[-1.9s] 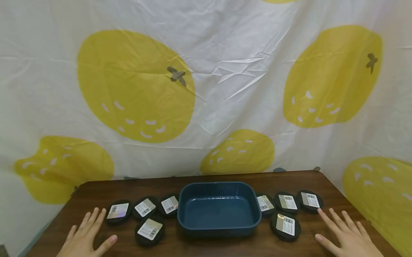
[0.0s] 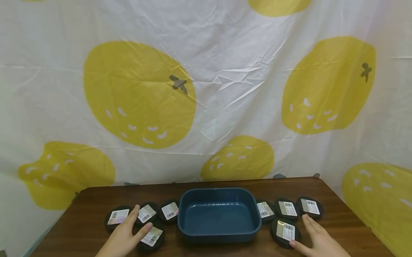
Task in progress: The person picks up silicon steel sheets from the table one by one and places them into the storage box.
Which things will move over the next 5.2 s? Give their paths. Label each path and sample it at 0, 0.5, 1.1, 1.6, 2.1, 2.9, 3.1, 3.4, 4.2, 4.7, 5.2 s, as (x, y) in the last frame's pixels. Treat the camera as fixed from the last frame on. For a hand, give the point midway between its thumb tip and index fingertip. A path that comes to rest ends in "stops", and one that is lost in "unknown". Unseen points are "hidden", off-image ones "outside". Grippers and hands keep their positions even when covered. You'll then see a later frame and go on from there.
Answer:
left hand: (147, 207) (161, 205) (171, 204) (176, 202) (176, 205) (179, 209) stops
right hand: (288, 222) (282, 222) (279, 223) (277, 223) (275, 223) (270, 222) (271, 222) (272, 223) (275, 226) (276, 225) (281, 229)

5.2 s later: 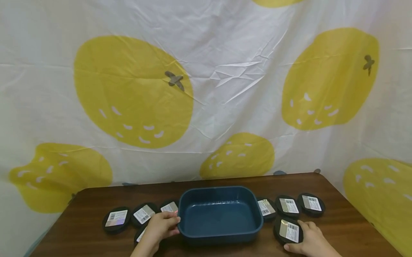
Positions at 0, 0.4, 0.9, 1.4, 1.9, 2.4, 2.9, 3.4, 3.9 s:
black round disc with barcode label: (288, 231) (289, 231) (290, 229) (291, 222) (288, 213) (280, 204) (264, 200) (249, 200) (242, 201)
right hand: (283, 227) (283, 226) (283, 224) (284, 217) (281, 209) (273, 200) (258, 195) (245, 195) (238, 197)

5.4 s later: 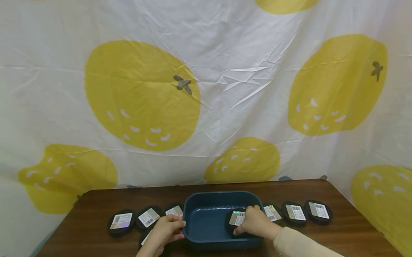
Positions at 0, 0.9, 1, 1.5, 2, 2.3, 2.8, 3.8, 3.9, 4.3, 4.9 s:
right hand: (235, 219) (234, 224) (234, 224) (235, 223) (234, 220) (233, 210) (233, 207) (246, 215) (246, 216) (250, 217) (260, 220)

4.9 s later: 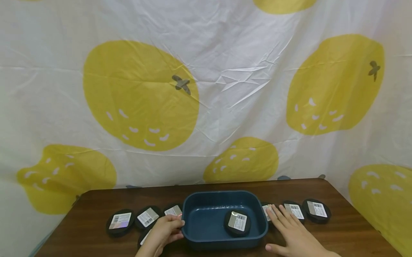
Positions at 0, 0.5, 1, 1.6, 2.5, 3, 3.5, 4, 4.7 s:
right hand: (259, 219) (273, 219) (287, 217) (299, 218) (310, 207) (315, 206) (310, 207) stops

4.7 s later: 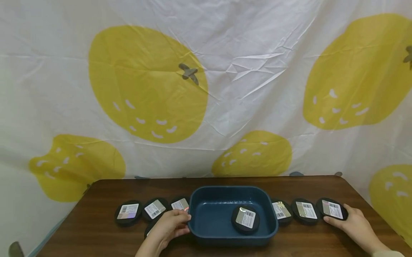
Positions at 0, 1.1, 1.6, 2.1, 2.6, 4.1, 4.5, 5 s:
black round disc with barcode label: (332, 210) (334, 212) (335, 212) (339, 210) (338, 210) (304, 203) (287, 202) (270, 205)
right hand: (323, 204) (324, 207) (326, 206) (330, 205) (328, 204) (295, 198) (279, 197) (264, 199)

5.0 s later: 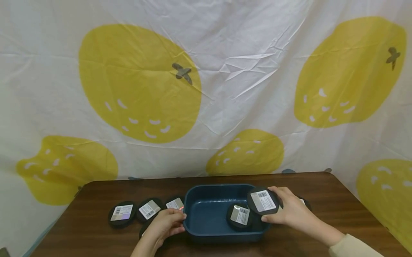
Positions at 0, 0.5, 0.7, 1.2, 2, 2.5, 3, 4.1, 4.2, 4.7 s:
black round disc with barcode label: (263, 201) (254, 200) (250, 199) (246, 201) (241, 208) (241, 208) (240, 210) stops
right hand: (258, 196) (249, 195) (244, 195) (241, 196) (237, 203) (237, 204) (237, 207) (237, 208) (236, 205) (239, 202)

